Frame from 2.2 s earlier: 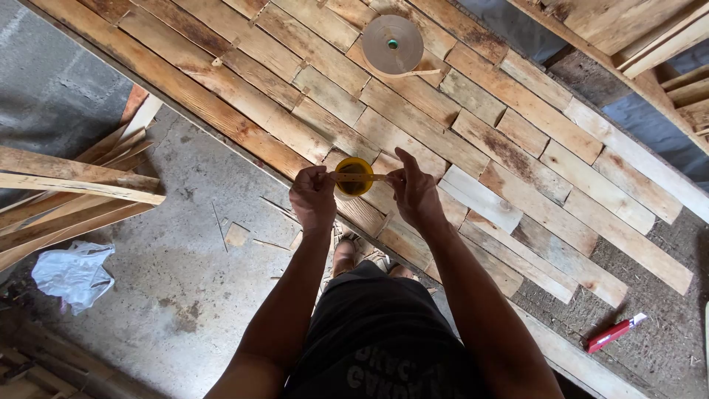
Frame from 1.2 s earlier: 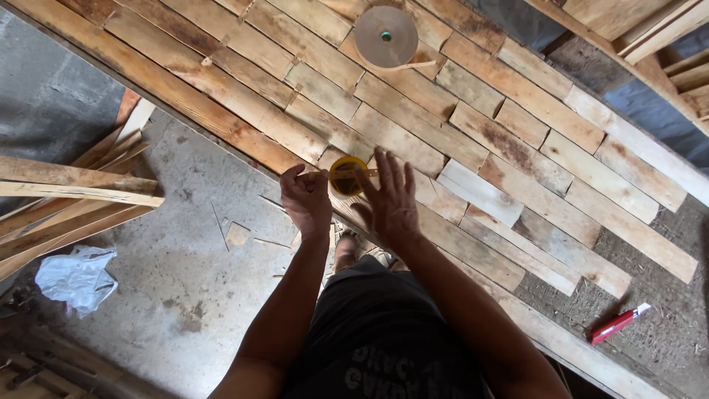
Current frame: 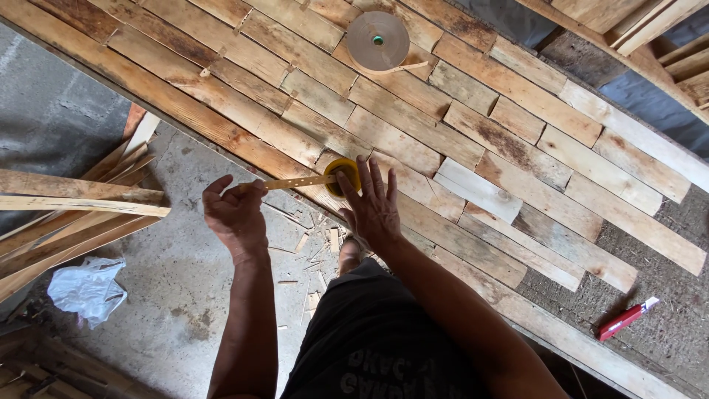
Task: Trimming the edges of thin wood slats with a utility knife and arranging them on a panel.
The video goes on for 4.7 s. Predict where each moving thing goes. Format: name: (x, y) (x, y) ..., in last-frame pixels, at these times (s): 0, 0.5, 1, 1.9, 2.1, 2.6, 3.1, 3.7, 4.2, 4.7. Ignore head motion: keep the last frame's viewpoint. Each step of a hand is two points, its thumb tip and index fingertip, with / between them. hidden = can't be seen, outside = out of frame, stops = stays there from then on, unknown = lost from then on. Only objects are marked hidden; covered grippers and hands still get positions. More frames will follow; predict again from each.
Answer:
strip of brown paper tape: (297, 183) (257, 175) (340, 170) (321, 180) (307, 183) (256, 199) (373, 231) (433, 237) (450, 256) (486, 215)
left hand: (257, 182)/(231, 178) (262, 171)/(233, 160) (308, 168)/(291, 157) (296, 183)/(276, 180) (278, 187)/(255, 182) (263, 196)/(232, 168) (381, 241)/(372, 177) (433, 245)/(435, 212) (472, 232)/(467, 230) (484, 213)/(478, 220)
right hand: (339, 213)/(339, 174) (328, 216)/(354, 163) (370, 169)/(380, 129) (336, 217)/(343, 171) (337, 215)/(346, 169) (340, 213)/(355, 167) (377, 233)/(392, 189) (439, 243)/(458, 210) (486, 230)/(513, 202) (501, 213)/(524, 187)

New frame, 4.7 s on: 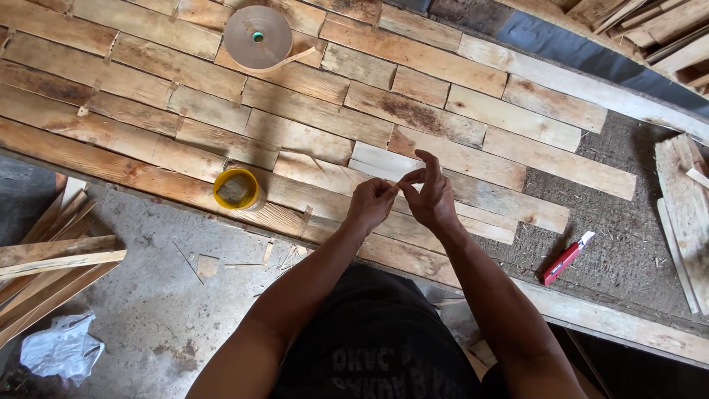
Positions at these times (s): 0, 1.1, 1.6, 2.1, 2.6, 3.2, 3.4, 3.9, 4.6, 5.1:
strip of brown paper tape: (394, 188) (382, 144) stops
left hand: (397, 186)/(395, 194) (382, 140)/(379, 148) (375, 140)/(374, 144) (372, 142)/(370, 148) (369, 142)/(368, 149) (371, 146)/(366, 151) (372, 144)/(366, 151) (366, 144)/(366, 152) (373, 137)/(365, 151) (376, 137)/(364, 151)
right hand: (402, 184)/(418, 153) (384, 127)/(389, 103) (382, 126)/(385, 106) (380, 128)/(383, 108) (379, 128)/(383, 111) (381, 124)/(385, 113) (379, 128)/(385, 113) (380, 126)/(393, 114) (376, 133)/(396, 112) (378, 137)/(396, 114)

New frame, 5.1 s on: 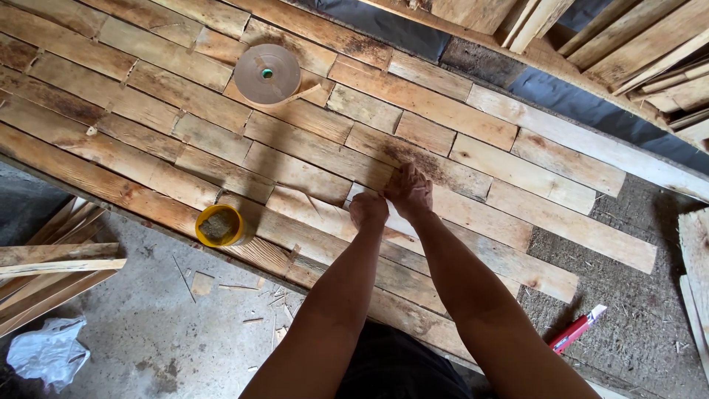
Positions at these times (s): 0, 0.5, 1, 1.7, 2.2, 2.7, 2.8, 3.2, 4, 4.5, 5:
strip of brown paper tape: (383, 195) (380, 228) (378, 229) (378, 230) (376, 230) (374, 228) (374, 229) (376, 230) stops
red utility knife: (577, 329) (577, 329) (577, 329) (596, 348) (470, 236) (423, 208) (422, 208) (416, 205) (411, 204) stops
left hand: (381, 191)/(367, 203) (379, 195)/(381, 206) (382, 204)/(382, 204) stops
right hand: (381, 193)/(402, 172) (406, 193)/(412, 169) (569, 308)/(604, 316) (575, 326)/(590, 333) (453, 236)/(455, 221) (420, 207)/(418, 199) (412, 217)/(417, 204) (409, 214)/(408, 199) (406, 211)/(407, 200) stops

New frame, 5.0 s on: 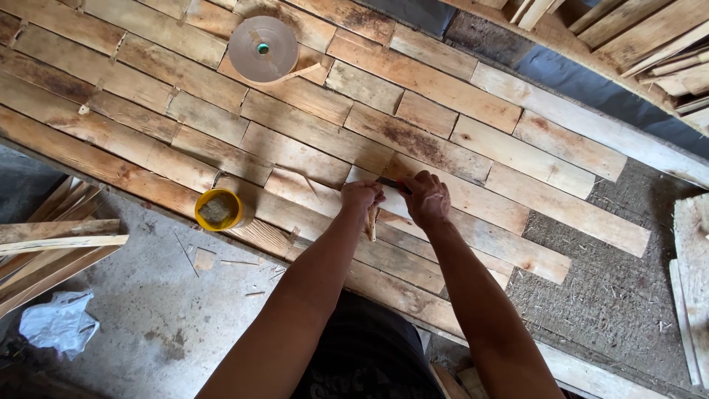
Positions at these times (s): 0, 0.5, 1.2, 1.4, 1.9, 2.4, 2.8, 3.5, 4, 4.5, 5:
strip of brown paper tape: (372, 214) (371, 214) (285, 219) (295, 238) (305, 255) (261, 289) (250, 296) (282, 289) (311, 286) stops
red utility knife: (402, 187) (414, 185) (562, 305) (565, 303) (562, 310) stops
left hand: (380, 184)/(380, 187) (375, 181)/(377, 181) (287, 225)/(284, 218) (290, 240)/(287, 235) (303, 261)/(303, 256) (259, 295)/(259, 291) (249, 302)/(250, 296) (280, 293)/(281, 289) (309, 292)/(310, 288) stops
right hand: (399, 187)/(401, 180) (411, 195)/(412, 184) (561, 299)/(583, 310) (559, 295)/(587, 310) (431, 270)/(452, 249) (359, 254)/(374, 222) (360, 253)/(377, 222) (381, 282)/(408, 259) (417, 281)/(443, 258) (395, 254)/(417, 227) (394, 254)/(415, 228)

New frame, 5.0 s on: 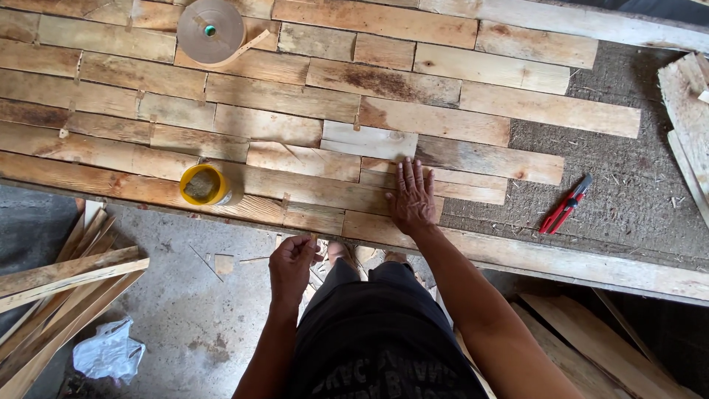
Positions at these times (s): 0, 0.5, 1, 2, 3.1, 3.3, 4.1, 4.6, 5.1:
strip of brown paper tape: (314, 237) (317, 237) (351, 224) (351, 222) (361, 213) (357, 206) (357, 175) stops
left hand: (312, 241)/(313, 240) (315, 241)/(316, 239) (349, 224)/(351, 222) (352, 227)/(352, 224) (319, 199)/(317, 193) (349, 204)/(347, 192) (355, 187)/(357, 198) stops
right hand: (387, 193)/(400, 162) (387, 194)/(401, 163) (373, 206)/(371, 176) (363, 212)/(358, 200) (363, 217)/(366, 213) (365, 201)/(367, 202) (359, 158)/(362, 155) stops

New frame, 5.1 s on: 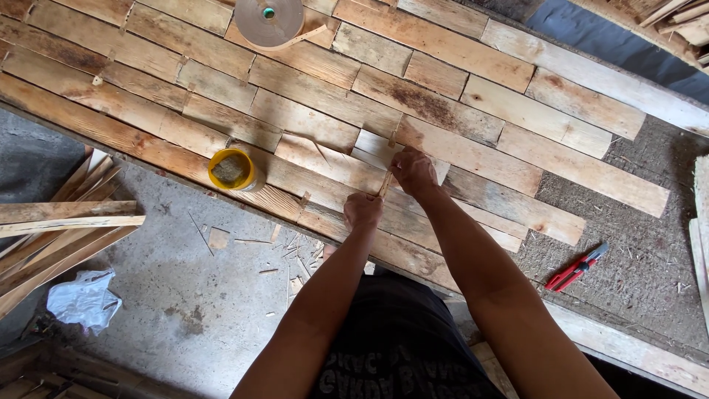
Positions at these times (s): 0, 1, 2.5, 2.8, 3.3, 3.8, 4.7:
left hand: (383, 197)/(377, 203) (379, 199)/(374, 203) (384, 195)/(362, 198) (379, 200)/(360, 199) (378, 198)/(368, 198) stops
right hand: (391, 169)/(394, 167) (386, 169)/(400, 161) (382, 196)/(399, 162) (386, 193)/(398, 161) (382, 202)/(399, 161) (409, 198)/(418, 173) (576, 271)/(586, 284)

